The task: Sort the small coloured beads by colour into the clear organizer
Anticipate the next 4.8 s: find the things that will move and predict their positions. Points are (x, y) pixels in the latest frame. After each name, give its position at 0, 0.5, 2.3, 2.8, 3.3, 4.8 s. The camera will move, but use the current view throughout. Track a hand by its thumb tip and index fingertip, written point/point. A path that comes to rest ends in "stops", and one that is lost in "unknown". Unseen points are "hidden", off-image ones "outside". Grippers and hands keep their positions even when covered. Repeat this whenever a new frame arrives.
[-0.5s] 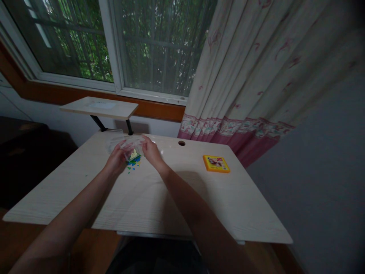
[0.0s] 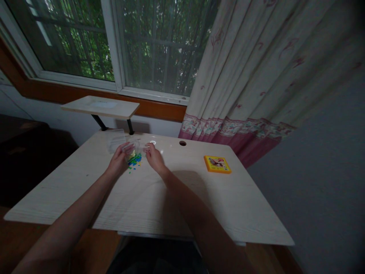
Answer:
yellow hinged plastic case: (218, 164) (218, 164) (218, 164) (218, 164) hidden (157, 158)
clear hinged plastic box: (136, 149) (137, 152) (117, 141) stops
left hand: (131, 152)/(129, 144) (132, 156)/(132, 147) (106, 141)/(109, 147) (107, 142)/(109, 147) (106, 139)/(98, 145) (154, 159)/(153, 146)
right hand: (147, 151)/(145, 146) (152, 153)/(147, 150) (168, 151)/(165, 149) (202, 156)/(198, 153) unknown

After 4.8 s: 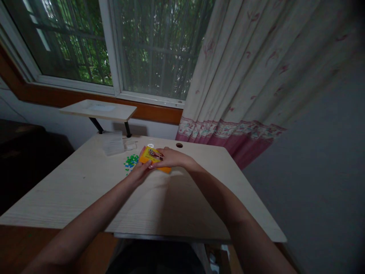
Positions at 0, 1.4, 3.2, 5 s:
yellow hinged plastic case: (154, 158) (137, 148) (139, 152) (149, 151)
left hand: (152, 161)/(150, 148) (127, 148)/(131, 143) (125, 159)/(124, 157) (126, 153)/(129, 150)
right hand: (152, 168)/(155, 156) (147, 145)/(144, 146) (153, 160)/(151, 157) (166, 151)/(163, 151)

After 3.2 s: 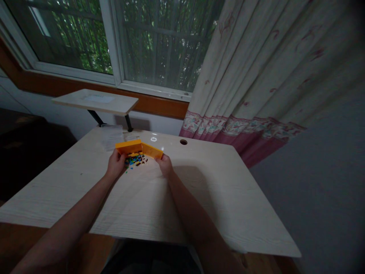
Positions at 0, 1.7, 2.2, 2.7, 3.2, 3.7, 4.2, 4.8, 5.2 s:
yellow hinged plastic case: (140, 148) (150, 148) (160, 136) (152, 138) stops
left hand: (125, 155)/(124, 153) (125, 150)/(129, 146) (127, 151)/(131, 150) (126, 150)/(131, 152) (131, 155)/(134, 151) (129, 169)/(126, 150) (129, 170)/(127, 154) (171, 195)/(172, 177) (169, 195)/(171, 178)
right hand: (154, 158)/(153, 154) (168, 149)/(166, 149) (174, 136)/(172, 135) (163, 135)/(163, 132) (153, 146)/(151, 140) (142, 147)/(139, 148) (161, 146)/(155, 148) (190, 191)/(193, 176) (190, 193)/(192, 178)

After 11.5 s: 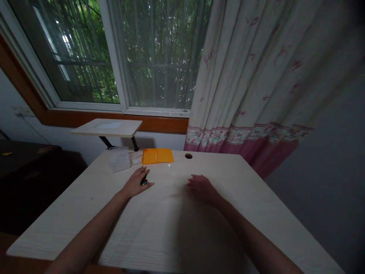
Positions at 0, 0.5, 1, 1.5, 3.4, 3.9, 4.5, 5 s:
yellow hinged plastic case: (157, 156) (157, 156) (156, 155) (157, 155) hidden (198, 166) stops
pile of small coloured beads: (143, 180) (153, 187) (174, 199) (173, 200) hidden (170, 201) stops
left hand: (152, 184)/(149, 170) (161, 191)/(161, 178) (177, 206)/(184, 195) (178, 206)/(184, 202) (239, 254)/(249, 242) unknown
right hand: (192, 189)/(188, 187) (176, 173)/(174, 174) (159, 166)/(155, 164) (156, 164)/(152, 164) unknown

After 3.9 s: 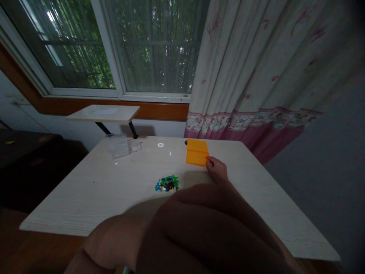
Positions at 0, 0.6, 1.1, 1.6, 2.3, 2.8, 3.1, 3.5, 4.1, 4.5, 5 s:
yellow hinged plastic case: (197, 152) (198, 153) (198, 152) (198, 152) (197, 154) (208, 157) (210, 155) stops
clear hinged plastic box: (118, 146) (118, 146) (118, 146) (145, 150) (179, 156) (188, 157) stops
clear hinged plastic box: hidden hidden hidden hidden (123, 148) (123, 148) (123, 148) (123, 148) (123, 148) (124, 148) (172, 157)
right hand: (209, 161)/(207, 158) (209, 161)/(206, 158) (209, 161)/(205, 159) (208, 161)/(205, 159) (211, 162)/(206, 158) (221, 167)/(217, 163) (207, 164)/(203, 162) (198, 168)/(195, 166) (201, 169)/(197, 167) stops

